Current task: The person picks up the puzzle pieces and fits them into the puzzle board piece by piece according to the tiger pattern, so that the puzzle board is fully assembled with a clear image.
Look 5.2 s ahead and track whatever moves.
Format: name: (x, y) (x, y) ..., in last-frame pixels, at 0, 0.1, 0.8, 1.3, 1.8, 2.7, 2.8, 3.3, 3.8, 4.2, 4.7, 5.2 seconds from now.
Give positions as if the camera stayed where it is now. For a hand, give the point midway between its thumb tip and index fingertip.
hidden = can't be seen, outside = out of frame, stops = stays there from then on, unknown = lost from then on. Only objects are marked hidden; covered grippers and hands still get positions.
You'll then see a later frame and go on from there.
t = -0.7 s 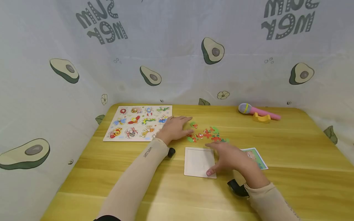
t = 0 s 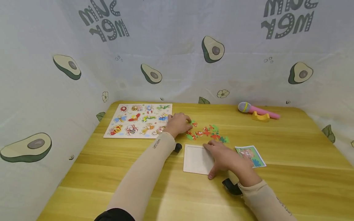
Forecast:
green corner puzzle piece with tiger ear: (194, 123) (194, 123) (194, 123) (195, 128) (193, 142) (191, 151) stops
left hand: (199, 124) (198, 124) (199, 124) (200, 128) (198, 144) (196, 153) stops
right hand: (211, 162) (212, 163) (211, 163) (211, 164) (211, 163) (211, 164) (211, 163) (211, 163) (211, 163) (210, 161) (221, 136) (222, 130)

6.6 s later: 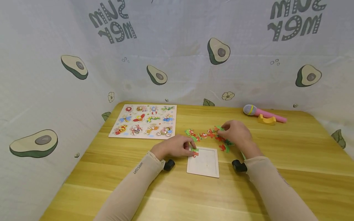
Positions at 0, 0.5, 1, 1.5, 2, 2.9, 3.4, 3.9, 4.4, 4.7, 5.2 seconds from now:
green edge puzzle piece: (220, 129) (211, 141) (203, 151) stops
left hand: (202, 154) (202, 153) (202, 152) (202, 152) (202, 152) (202, 153) (201, 152) (202, 152) (203, 146) (207, 140) (209, 139)
right hand: (227, 132) (220, 144) (212, 154) (210, 154) (207, 155) (209, 155) (209, 154) (210, 153) (211, 155) stops

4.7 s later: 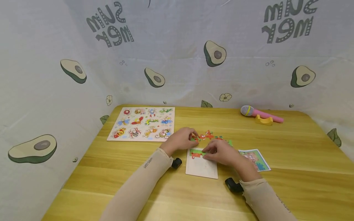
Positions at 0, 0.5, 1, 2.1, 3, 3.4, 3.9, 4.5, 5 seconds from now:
puzzle piece with tiger face: (201, 137) (201, 137) (201, 138) (194, 141) (196, 158) stops
left hand: (205, 141) (207, 140) (207, 140) (199, 145) (200, 162) (199, 162) (202, 162) stops

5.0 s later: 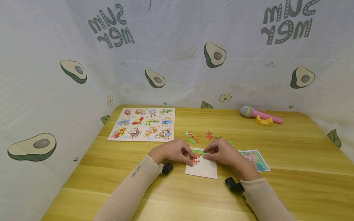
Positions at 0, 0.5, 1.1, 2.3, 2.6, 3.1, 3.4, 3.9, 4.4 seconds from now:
orange tiger body puzzle piece: (210, 135) (210, 135) (210, 135) (209, 134) (210, 138) (209, 142) (210, 143) (211, 142) (208, 148)
left hand: (201, 164) (201, 161) (201, 158) (199, 154) stops
right hand: (210, 156) (210, 156) (211, 156) (215, 143) (216, 143) (218, 143) (217, 144) (219, 140) (215, 147)

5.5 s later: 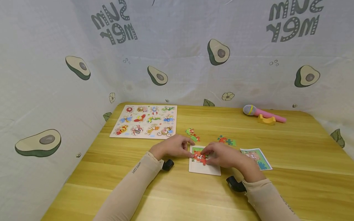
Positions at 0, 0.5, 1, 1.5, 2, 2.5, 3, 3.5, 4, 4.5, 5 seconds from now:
green corner puzzle piece with tiger paw: (191, 131) (191, 131) (191, 131) (191, 131) (191, 131) (191, 132) (187, 136) (185, 137) (185, 139) (185, 140) (192, 150)
left hand: (201, 152) (201, 152) (201, 152) (201, 152) (201, 151) (198, 141) (195, 137) (192, 137) (192, 141) (192, 142) (198, 152)

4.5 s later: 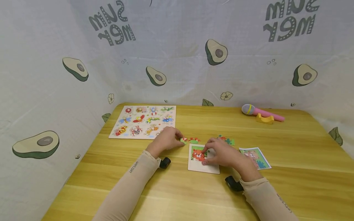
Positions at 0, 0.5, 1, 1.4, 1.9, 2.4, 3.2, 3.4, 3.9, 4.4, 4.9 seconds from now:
green corner puzzle piece with tiger paw: (184, 140) (191, 149) (193, 163) stops
left hand: (191, 142) (197, 152) (198, 165) (200, 164) (202, 165) (202, 166) (201, 165) (201, 165) (201, 165) (201, 166) (199, 146)

